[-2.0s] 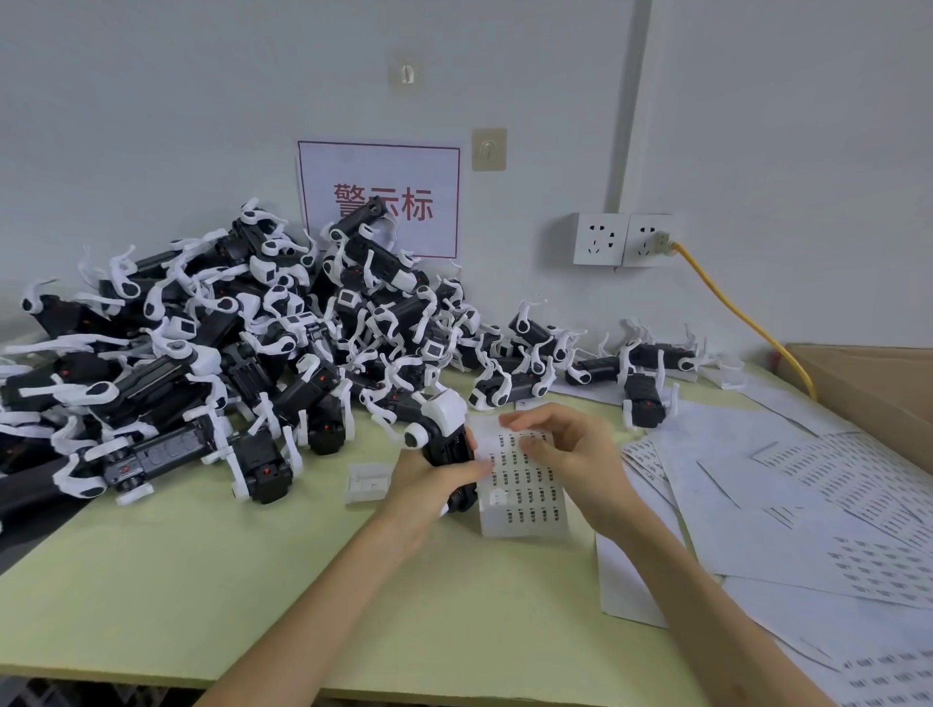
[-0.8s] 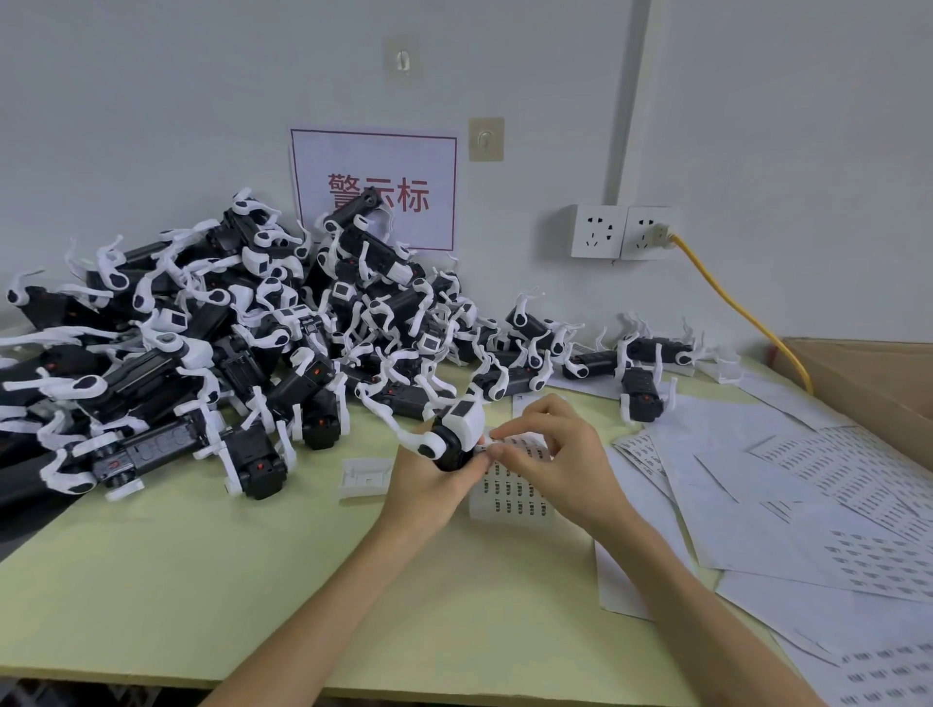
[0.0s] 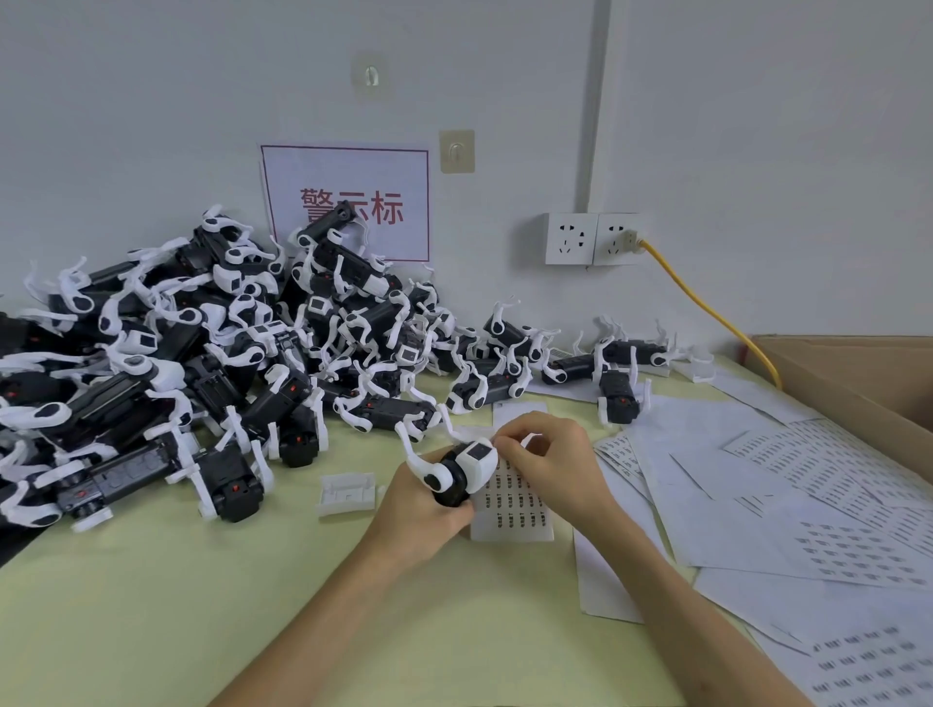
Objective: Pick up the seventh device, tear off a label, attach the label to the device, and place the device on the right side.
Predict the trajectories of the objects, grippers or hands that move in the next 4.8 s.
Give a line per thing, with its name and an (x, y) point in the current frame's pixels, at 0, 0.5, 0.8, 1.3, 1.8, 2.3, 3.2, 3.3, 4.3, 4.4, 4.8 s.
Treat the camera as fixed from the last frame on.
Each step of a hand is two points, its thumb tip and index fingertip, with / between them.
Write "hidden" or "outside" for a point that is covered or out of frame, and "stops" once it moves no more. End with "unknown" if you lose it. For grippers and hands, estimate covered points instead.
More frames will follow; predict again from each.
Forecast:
black and white robot dog toy: (459, 474) (447, 458) (426, 462) (414, 453) (438, 460) (459, 481) (417, 444) (422, 446) (503, 382) (504, 396) (471, 466)
white label sheet: (513, 496) (510, 485) (514, 519) stops
left hand: (464, 499)/(482, 463) (469, 485)/(458, 445) (474, 480)/(482, 449) (457, 469)/(457, 452) (459, 477)/(464, 472) (470, 491)/(466, 483) (398, 404)/(437, 420) (399, 407)/(445, 419) (436, 458)/(440, 405) (423, 434)/(431, 414) (475, 456)/(486, 458)
right hand: (500, 441)/(494, 449) (511, 427)/(508, 412) (499, 416)/(505, 435) (494, 428)/(493, 435) (493, 441)/(486, 433) (498, 459)/(491, 451) (431, 502)/(474, 383) (428, 510)/(469, 386) (537, 385)/(534, 383) (551, 377)/(538, 391) (498, 413)/(492, 395)

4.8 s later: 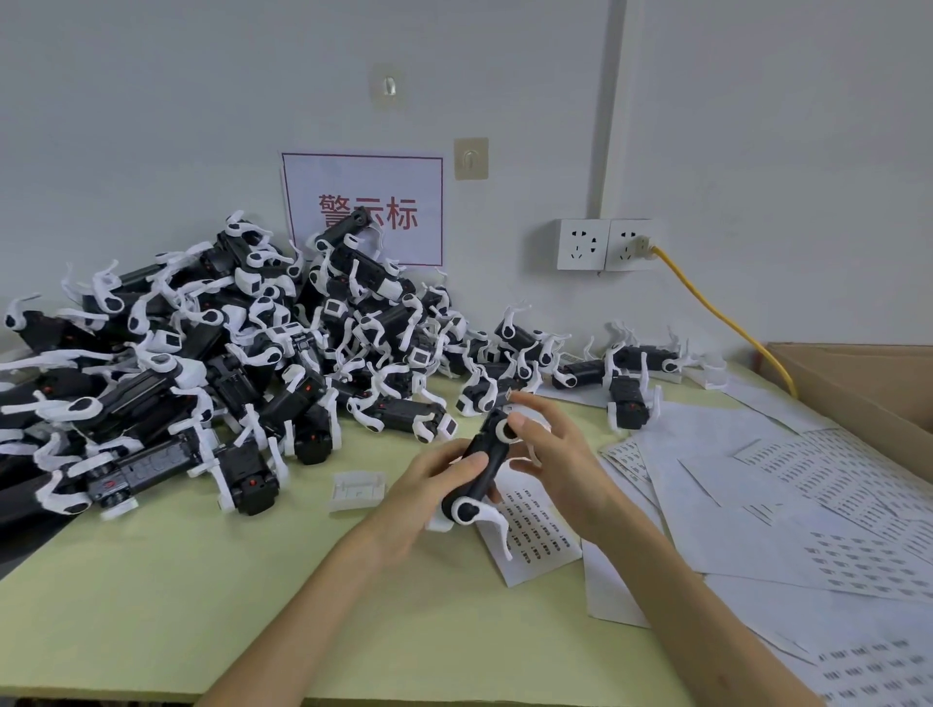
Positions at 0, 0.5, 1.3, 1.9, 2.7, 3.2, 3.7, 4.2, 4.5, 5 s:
black and white robot dog toy: (478, 466) (454, 450) (477, 458) (477, 457) (473, 462) (470, 468) (465, 477) (462, 477) stops
left hand: (482, 457)/(494, 459) (446, 423)/(478, 441) (480, 449)/(486, 441) (486, 453)/(489, 435) (486, 459)/(487, 439) (471, 451)/(499, 453) (485, 444)/(504, 464) (477, 449)/(491, 476) (481, 460)/(491, 468) (471, 434)/(489, 460)
right hand: (505, 415)/(501, 398) (498, 424)/(499, 437) (496, 432)/(489, 443) (497, 432)/(493, 443) (493, 439)/(504, 456) (481, 443)/(493, 457) (482, 453)/(495, 463) (478, 466)/(495, 468) (485, 469)/(499, 467) (540, 422)/(557, 431)

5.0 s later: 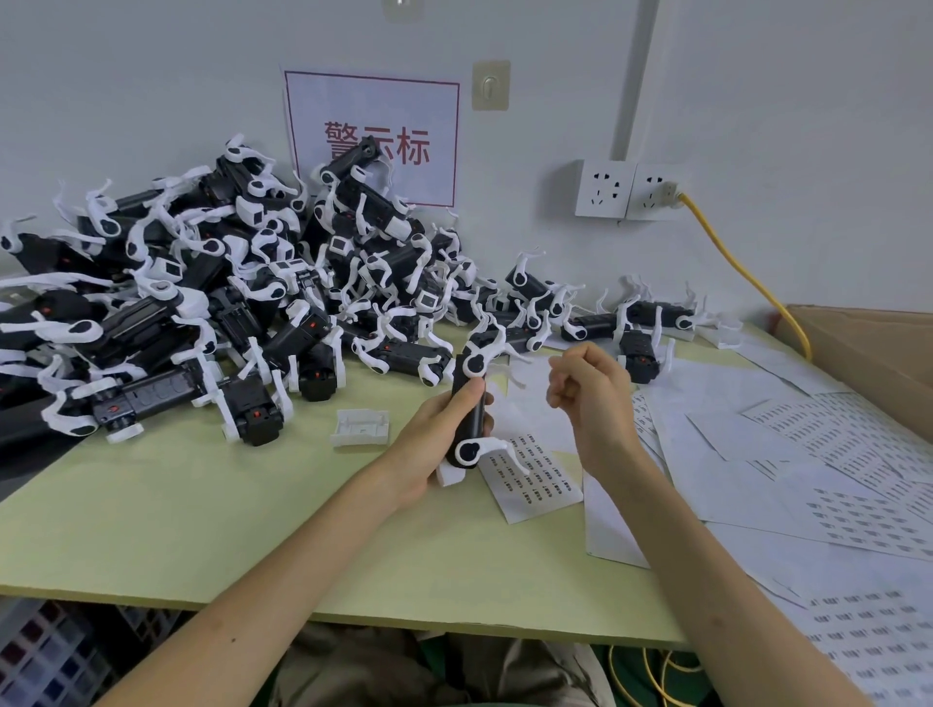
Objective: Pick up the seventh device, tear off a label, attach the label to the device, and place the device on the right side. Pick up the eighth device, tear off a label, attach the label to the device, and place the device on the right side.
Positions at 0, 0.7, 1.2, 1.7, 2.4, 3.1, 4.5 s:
black and white robot dog toy: (466, 411) (472, 422) (545, 377) outside hidden hidden hidden
black and white robot dog toy: (404, 357) (404, 357) (404, 357) (404, 357) (404, 357) (409, 355) (482, 378)
left hand: (479, 374)/(495, 403) (485, 397)/(512, 412) (430, 355)/(505, 394) (436, 361)/(477, 395) (487, 418)/(501, 435) (430, 366)/(428, 353) (474, 362)/(479, 347)
right hand: (550, 367)/(567, 376) (545, 371)/(519, 348) (570, 363)/(568, 366) (757, 352)/(734, 325) (564, 349)/(548, 357) (501, 413)/(484, 416) (487, 372)/(496, 390)

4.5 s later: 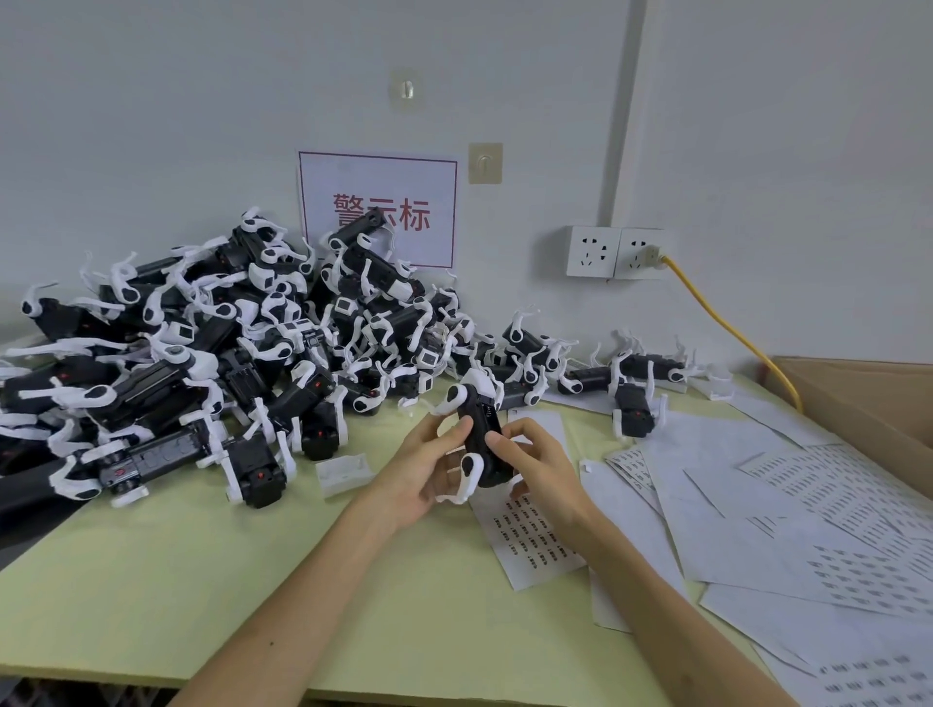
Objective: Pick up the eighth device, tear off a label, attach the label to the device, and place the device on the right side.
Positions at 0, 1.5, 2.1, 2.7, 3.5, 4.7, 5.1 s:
black and white robot dog toy: (483, 437) (446, 412) (409, 401) (444, 429) (435, 411) (452, 412) (450, 412)
white label sheet: (522, 519) (511, 509) (512, 491) (524, 435) (489, 472) (483, 479) (483, 479)
left hand: (474, 422)/(478, 406) (432, 399)/(458, 408) (396, 384)/(429, 403) (466, 421)/(462, 426) (476, 453)/(453, 424) (488, 459)/(470, 419) (483, 458)/(462, 422)
right hand: (487, 433)/(497, 449) (505, 459)/(513, 432) (535, 457)/(529, 425) (556, 425)/(545, 410) (480, 454)/(483, 435) (489, 456)/(495, 464) (506, 452)/(498, 460)

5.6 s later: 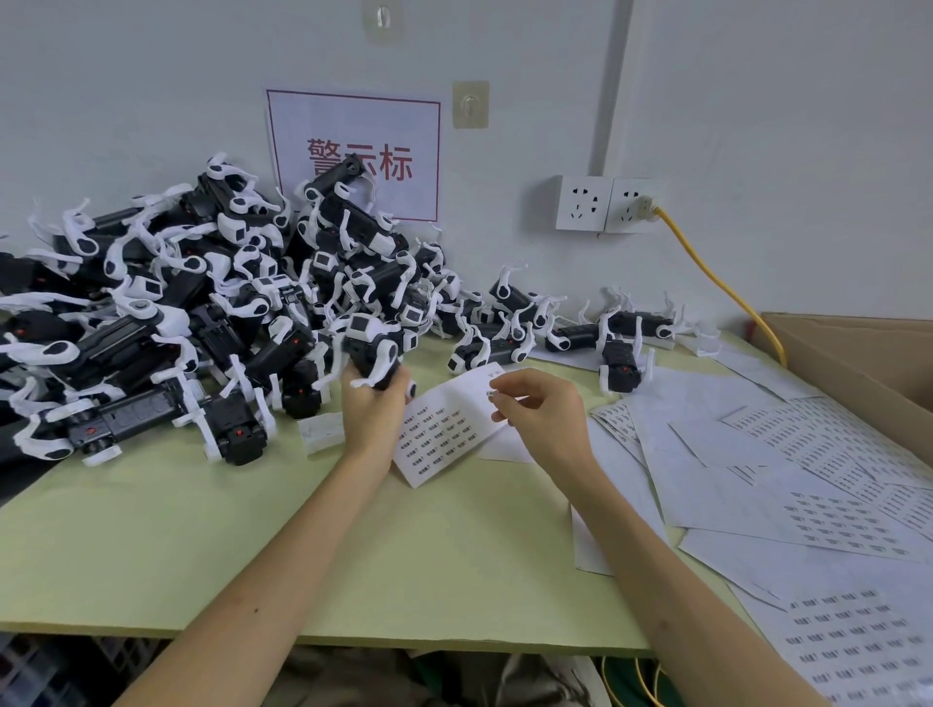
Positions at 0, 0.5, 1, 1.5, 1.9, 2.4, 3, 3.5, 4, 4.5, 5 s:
black and white robot dog toy: (375, 354) (388, 343) (393, 348) (403, 348) (416, 350) (413, 358) (436, 358) (521, 335) (495, 421) (471, 390) (473, 394)
white label sheet: (449, 423) (441, 440) stops
left hand: (398, 370)/(393, 373) (404, 339)/(404, 343) (419, 345)/(394, 354) (426, 348)/(410, 359) (436, 353)/(431, 353) (428, 353)/(443, 360) (438, 348)/(475, 350) (458, 393)/(477, 393) (493, 403)/(510, 408) (468, 378)/(472, 380) (472, 385)/(472, 386)
right hand: (501, 401)/(494, 392) (489, 402)/(478, 358) (480, 411)/(468, 361) (483, 390)/(474, 382) (476, 404)/(473, 404) (490, 387)/(489, 388) (464, 395)/(498, 347) (562, 339)/(546, 341) (509, 352)/(514, 348) (498, 382)/(494, 386) (497, 374)/(495, 386)

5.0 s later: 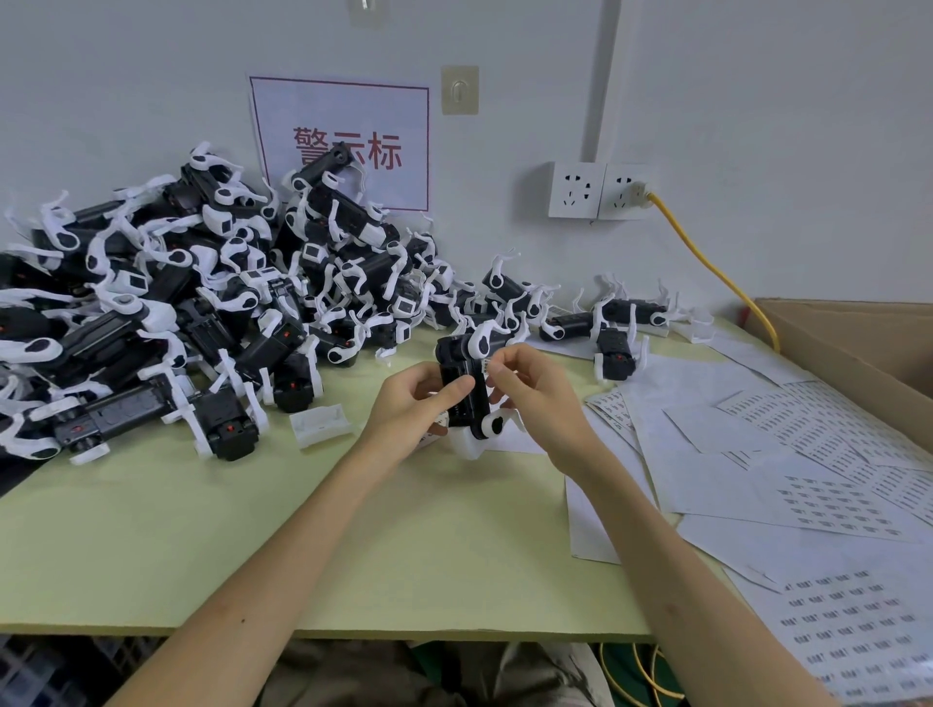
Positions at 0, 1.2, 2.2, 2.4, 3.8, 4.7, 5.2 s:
black and white robot dog toy: (466, 385) (468, 389) (470, 397) (465, 398) (460, 402) (585, 343) hidden
left hand: (466, 375)/(465, 376) (472, 385)/(465, 377) (466, 383)/(487, 383) (472, 385)/(487, 394) (465, 368)/(481, 397) (357, 362)/(370, 369) (379, 384)/(371, 364)
right hand: (491, 364)/(488, 376) (486, 372)/(492, 387) (478, 379)/(496, 391) (480, 382)/(497, 390) (480, 383)/(484, 391) (619, 343)/(612, 345) (639, 348)/(621, 340)

